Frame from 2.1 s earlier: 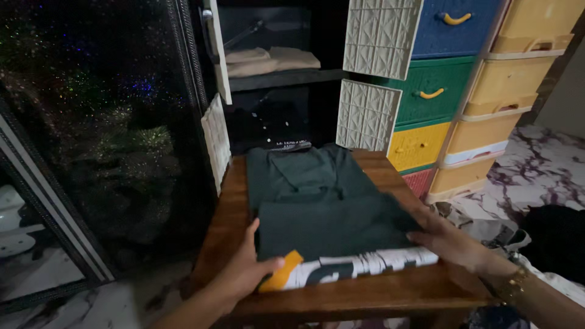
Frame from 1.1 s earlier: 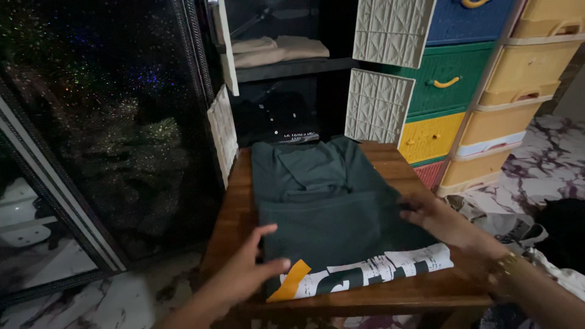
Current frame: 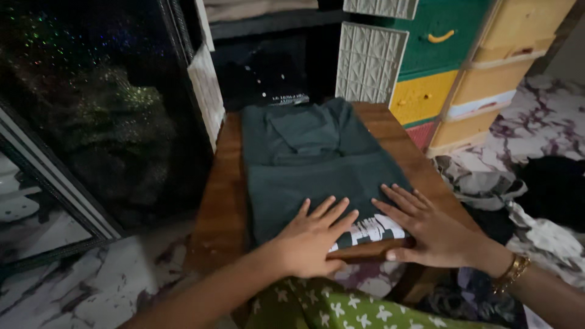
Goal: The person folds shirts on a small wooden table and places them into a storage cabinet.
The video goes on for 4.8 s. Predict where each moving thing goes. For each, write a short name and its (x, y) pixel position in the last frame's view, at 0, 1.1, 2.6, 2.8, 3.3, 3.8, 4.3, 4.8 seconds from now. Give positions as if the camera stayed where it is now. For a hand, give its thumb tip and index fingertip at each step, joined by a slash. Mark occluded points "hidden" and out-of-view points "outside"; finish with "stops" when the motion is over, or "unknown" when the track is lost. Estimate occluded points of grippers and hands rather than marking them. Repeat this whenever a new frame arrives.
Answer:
dark green T-shirt with white print: (318, 178) (350, 188) (334, 162) (332, 165) (336, 163) (334, 163) (332, 158) (353, 168)
left hand: (342, 270)/(353, 212) (287, 223)/(276, 223) (274, 150)/(271, 138) (272, 157)/(269, 140) (281, 150)/(269, 138) (277, 153)/(268, 135) (336, 209)/(339, 172) (398, 97)/(392, 125)
right hand: (388, 255)/(374, 200) (450, 201)/(443, 181) (382, 156)/(381, 146) (378, 157)/(383, 141) (392, 154)/(390, 140) (387, 158)/(384, 146) (390, 160)/(401, 138) (403, 130)/(394, 132)

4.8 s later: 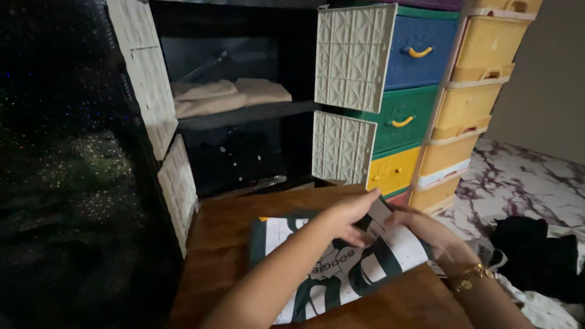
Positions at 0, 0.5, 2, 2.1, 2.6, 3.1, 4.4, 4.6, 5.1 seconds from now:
dark green T-shirt with white print: (343, 263) (388, 185) (322, 248) (323, 247) (324, 244) (311, 234) (237, 154) (232, 158) (249, 149)
left hand: (379, 190)/(375, 212) (299, 147)/(313, 148) (257, 226)/(247, 236) (256, 226)/(248, 235) (267, 238)/(250, 241) (253, 225)/(245, 196) (223, 172)/(213, 172) (214, 183)/(208, 175) (242, 188)/(233, 163)
right hand: (388, 221)/(379, 221) (410, 95)/(386, 95) (372, 238)/(381, 207) (376, 229)/(379, 204) (376, 230)/(378, 202) (372, 225)/(358, 213) (286, 181)/(270, 163) (286, 180)/(272, 163) (367, 211)/(356, 181)

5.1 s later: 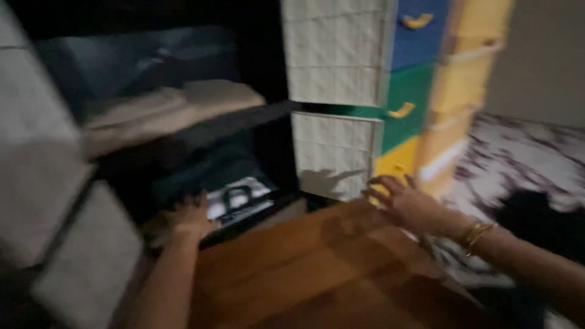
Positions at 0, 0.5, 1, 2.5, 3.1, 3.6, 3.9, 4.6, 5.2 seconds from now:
black Black Sabbath T-shirt: hidden (504, 321) outside (501, 137) (457, 279) (494, 257) (432, 279) outside (320, 289)
left hand: (219, 223)/(201, 191) (450, 220)/(440, 204) (524, 302)/(510, 284) outside (416, 139)/(403, 119) (332, 108)/(318, 79) (171, 95)/(155, 73) outside (208, 174)/(188, 163)
right hand: (386, 228)/(364, 191) (506, 237)/(503, 208) outside (463, 247)/(431, 219) (448, 149)/(449, 89) (501, 169)/(469, 133) (533, 173)/(468, 133) outside outside

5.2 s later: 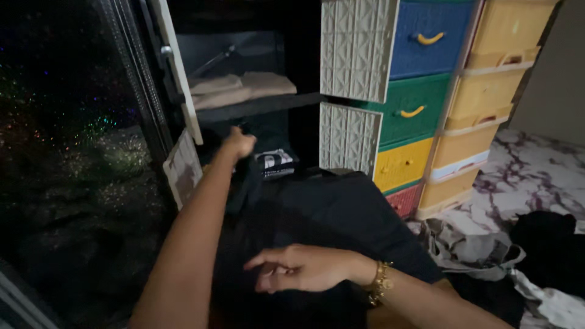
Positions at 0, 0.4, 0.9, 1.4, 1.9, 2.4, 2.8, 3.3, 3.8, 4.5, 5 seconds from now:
black Black Sabbath T-shirt: (315, 233) (308, 248) (311, 256) (302, 254) (316, 249) (317, 232) (321, 242) (313, 262) (310, 263) (306, 247) (307, 238)
left hand: (252, 137)/(240, 128) (304, 237)/(294, 217) (283, 258)/(278, 246) outside/(343, 300) outside (190, 223)/(204, 218) (244, 272)/(219, 255) (203, 292)/(202, 289) (214, 254)/(209, 239) (253, 187)/(232, 188) (251, 182)/(242, 181)
right hand: (266, 287)/(247, 269) (340, 256)/(333, 231) (378, 296)/(371, 264) (429, 304)/(408, 285) (481, 269)/(477, 259) (510, 260)/(498, 255) (490, 276)/(474, 259) (511, 272)/(500, 266) (445, 238)/(441, 233) (365, 200)/(364, 195) (366, 184)/(372, 182)

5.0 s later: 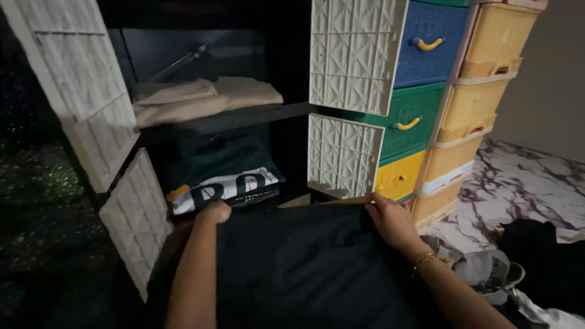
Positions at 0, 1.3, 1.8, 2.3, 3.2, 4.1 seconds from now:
black Black Sabbath T-shirt: (302, 270) (328, 322) (324, 320) (317, 314) (325, 294) (352, 309)
left hand: (230, 202)/(219, 200) outside (201, 256)/(187, 257) (189, 241)/(185, 218) (308, 255)/(308, 240) (305, 241)/(304, 242)
right hand: (370, 205)/(376, 202) (415, 244)/(410, 229) (407, 236)/(389, 217) (401, 238)/(394, 219) (400, 236)/(391, 221) (484, 289)/(476, 279)

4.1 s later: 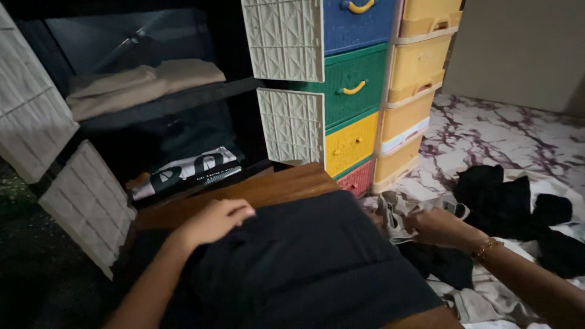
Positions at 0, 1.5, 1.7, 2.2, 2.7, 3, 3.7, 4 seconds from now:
black Black Sabbath T-shirt: (297, 265) (252, 289) (268, 279) (284, 258) (284, 248) (306, 255) (288, 291) (291, 290)
left hand: (250, 214)/(252, 215) (198, 273)/(179, 247) (238, 259)/(212, 238) (241, 227)/(238, 205) (237, 248)/(208, 234) (242, 235)/(232, 210) (234, 252)/(222, 231) (252, 270)/(239, 242)
right hand: (415, 233)/(408, 227) (266, 259)/(258, 225) (306, 266)/(300, 229) outside/(295, 278) outside/(261, 276) outside/(257, 285) (285, 268)/(272, 240) outside/(351, 282)

